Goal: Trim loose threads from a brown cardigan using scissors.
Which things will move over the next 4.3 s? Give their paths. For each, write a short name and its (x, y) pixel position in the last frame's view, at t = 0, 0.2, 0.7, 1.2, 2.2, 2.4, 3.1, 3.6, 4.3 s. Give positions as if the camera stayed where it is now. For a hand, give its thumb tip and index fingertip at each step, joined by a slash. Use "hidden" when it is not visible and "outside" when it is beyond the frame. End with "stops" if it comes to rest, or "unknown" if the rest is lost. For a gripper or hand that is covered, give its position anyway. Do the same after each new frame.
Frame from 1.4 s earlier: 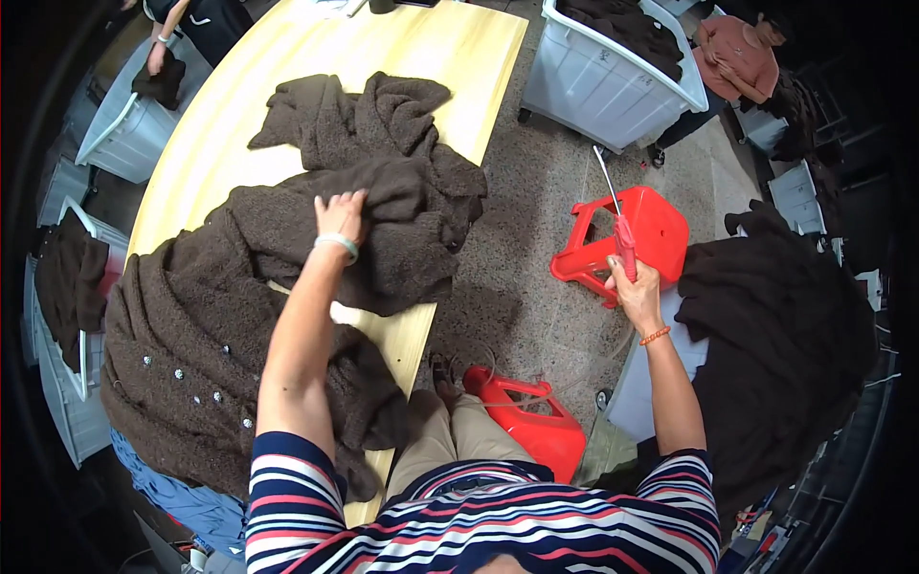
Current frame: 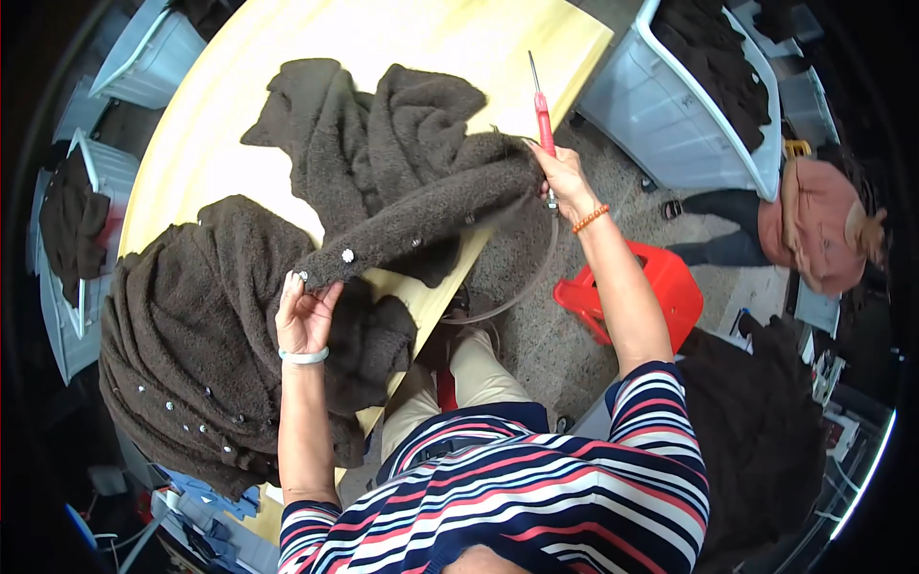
red air blow gun with metal nozzle: (544, 126) (533, 120) (521, 31) (458, 172) (422, 155) (438, 172) (384, 274) (416, 148) (488, 170)
brown buttoned cardigan: (416, 215) (406, 210) (357, 169) (334, 46) stops
brown buttoned cardigan: hidden hidden hidden (340, 295) (355, 300) (348, 311) (348, 311) (342, 253) (366, 250)
left hand: (292, 283)/(300, 267) (281, 276)/(287, 265) (214, 195)/(222, 178) (394, 293)/(408, 265) (322, 327)/(327, 285) (338, 335)/(343, 293) (247, 261)/(211, 250) (380, 286)/(332, 256) (256, 250)/(259, 247)
right hand: (529, 142)/(530, 161) (518, 136)/(522, 156) (497, 56)/(501, 69) (449, 204)/(461, 208) (423, 197)/(425, 192) (436, 203)/(437, 205) (396, 290)/(393, 275) (408, 183)/(419, 185) (473, 200)/(479, 199)

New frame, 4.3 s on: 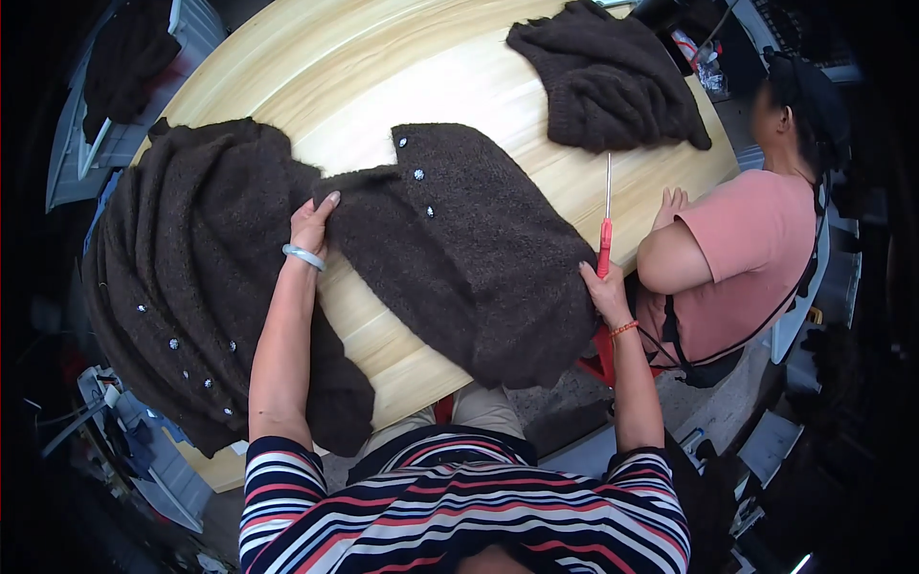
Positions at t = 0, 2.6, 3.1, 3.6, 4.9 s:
red air blow gun with metal nozzle: (605, 247) (319, 341) (244, 351) (331, 417) (282, 415)
brown buttoned cardigan: (459, 258) (546, 168) stops
brown buttoned cardigan: (194, 265) (194, 265) (194, 265) (194, 265) (192, 299)
left hand: (338, 195)/(341, 193) (210, 286)/(183, 264) (245, 317)/(213, 288) (277, 368)/(255, 339) (168, 388)/(154, 379)
right hand: (579, 266)/(582, 266) (338, 357)/(331, 341) (260, 377)/(271, 365) (348, 436)/(342, 413) (298, 426)/(279, 408)

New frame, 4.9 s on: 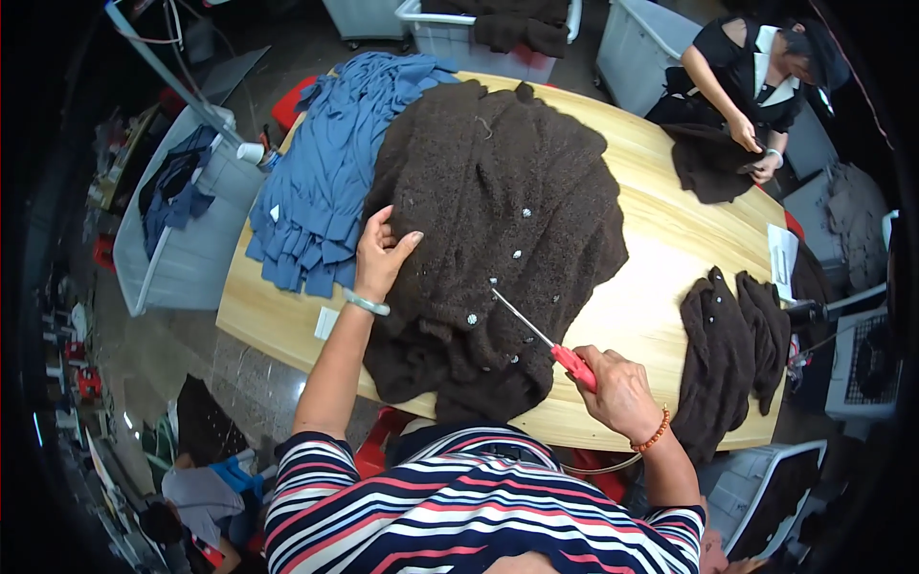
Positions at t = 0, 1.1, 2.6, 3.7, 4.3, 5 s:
red air blow gun with metal nozzle: (572, 364) (483, 358) (524, 342) (512, 381) (531, 377) (500, 372)
brown buttoned cardigan: (481, 215) (482, 213) (440, 211) (405, 201) (401, 203) (394, 227)
left hand: (416, 235)/(399, 210) (423, 262)/(430, 254) (305, 184)/(349, 176) (425, 276)/(431, 257) (442, 318)/(431, 284) (371, 298)/(375, 285)
right hand: (579, 380)/(580, 359) (489, 385)/(500, 368) (529, 366)/(532, 345) (521, 405)/(529, 392) (538, 394)/(541, 378) (513, 386)/(511, 367)

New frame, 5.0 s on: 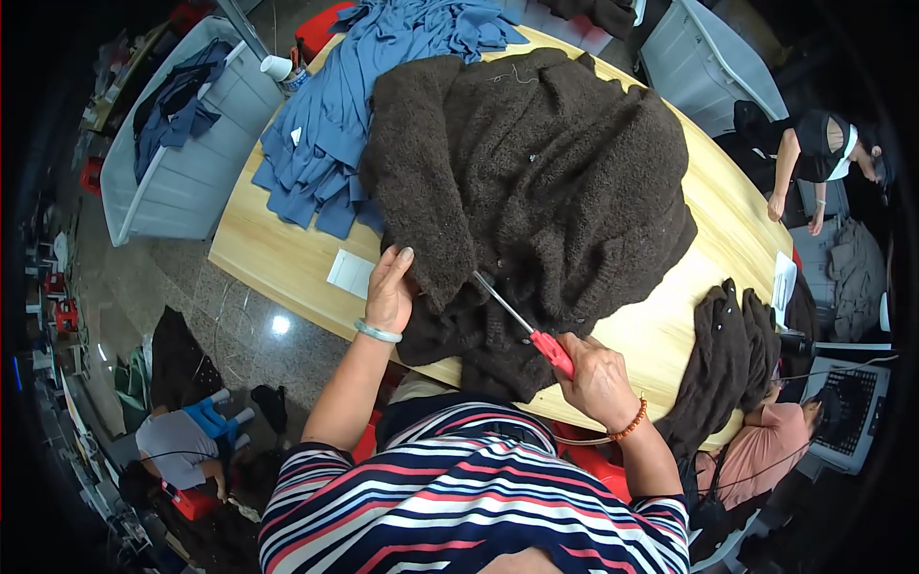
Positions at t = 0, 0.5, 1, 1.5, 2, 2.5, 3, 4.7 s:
red air blow gun with metal nozzle: (549, 350) (532, 331) (534, 335) (535, 340) (554, 335) (567, 334) (423, 347) (661, 394)
brown buttoned cardigan: (431, 172) (431, 160) (431, 162) (420, 155) (423, 151) (454, 141) (744, 464) (730, 362)
left hand: (411, 251)/(415, 236) (448, 259)/(451, 252) (443, 273)/(443, 265) (419, 257)/(420, 242) (448, 260)/(444, 233) (384, 175)/(385, 153) unknown
right hand: (560, 366)/(561, 346) (545, 349)/(554, 336) (548, 356)/(556, 341) (548, 361)/(554, 343) (562, 358)/(569, 341) (573, 353)/(579, 340) (453, 370)/(451, 352) (653, 406)/(659, 395)

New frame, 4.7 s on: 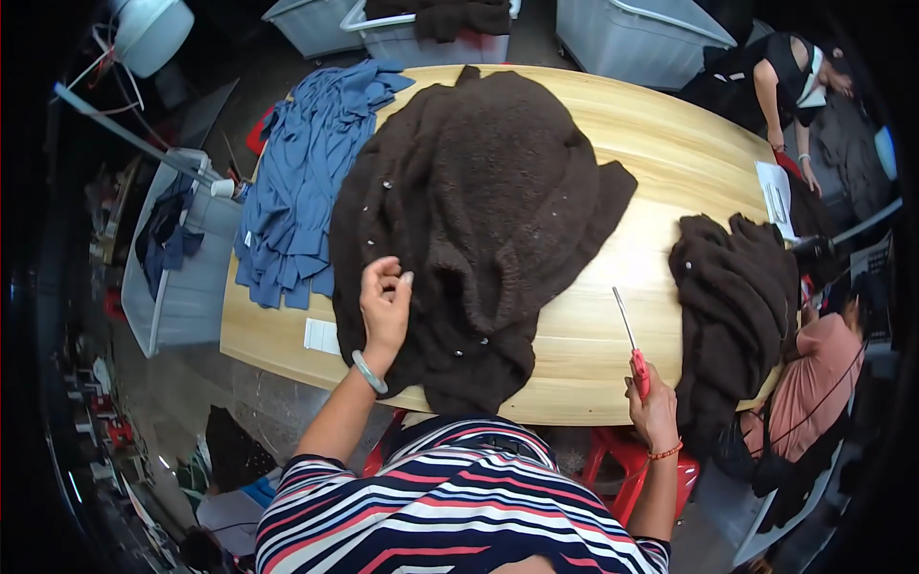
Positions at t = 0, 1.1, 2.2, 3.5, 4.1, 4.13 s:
red air blow gun with metal nozzle: (639, 370) (454, 352) (428, 332) (429, 285) (452, 312) (453, 320)
brown buttoned cardigan: (481, 201) (460, 210) (459, 205) (463, 192) (452, 205) (451, 208)
left hand: (411, 276)/(398, 260) (384, 273)/(387, 264) (382, 278)/(383, 278) (376, 240)/(376, 231) (371, 278)/(377, 272) (372, 288)/(377, 282)
right hand: (631, 386)/(637, 372) (465, 368)/(471, 353) (445, 344)/(449, 327) (436, 305)/(445, 294) (455, 328)/(462, 315) (459, 335)/(465, 321)

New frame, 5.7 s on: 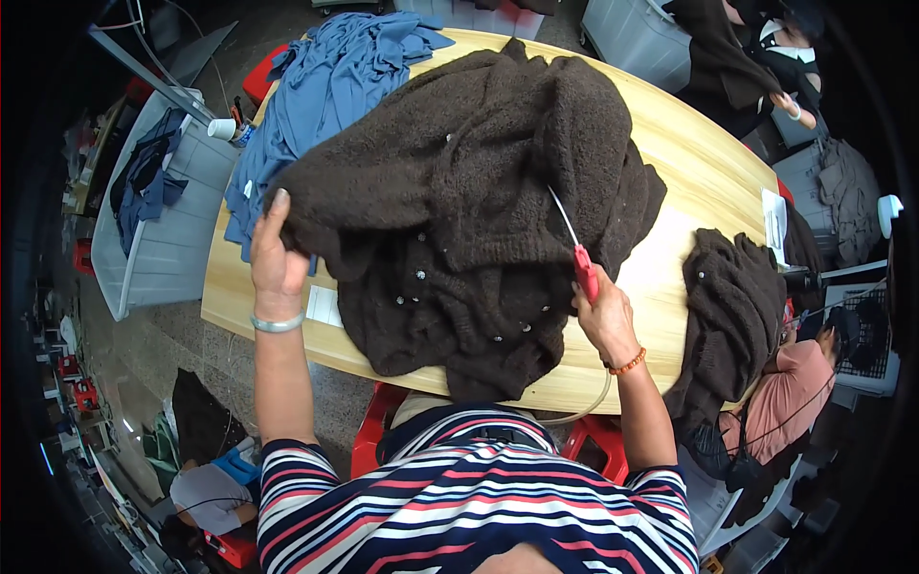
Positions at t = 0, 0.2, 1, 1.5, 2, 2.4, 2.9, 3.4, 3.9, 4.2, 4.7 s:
red air blow gun with metal nozzle: (584, 271) (597, 286) (573, 320) (594, 327) (597, 326) (622, 322) (620, 334) (618, 337) (610, 342) (603, 345) (655, 348)
brown buttoned cardigan: (481, 172) (494, 168) (514, 170) (521, 169) (524, 169) (545, 174) (546, 175) (546, 175) (516, 178) (526, 174) (531, 185)
left hand: (286, 195)/(300, 176) (415, 281)/(424, 257) (447, 223)/(432, 203) (463, 158)/(457, 146) (473, 168)/(461, 158) (552, 238)/(565, 222) (483, 187)/(459, 151) (443, 183)/(435, 156) (440, 249)/(416, 235) (433, 234)/(430, 225) (565, 307)/(562, 289)
right hand: (580, 285)/(582, 269) (589, 299)/(593, 285) (575, 337)/(574, 308) (593, 343)/(594, 316) (593, 340)/(596, 311) (613, 337)/(619, 310) (616, 346)/(622, 318) (616, 350)/(619, 323) (610, 353)/(612, 328) (602, 355)/(602, 329) (646, 358)/(651, 333)

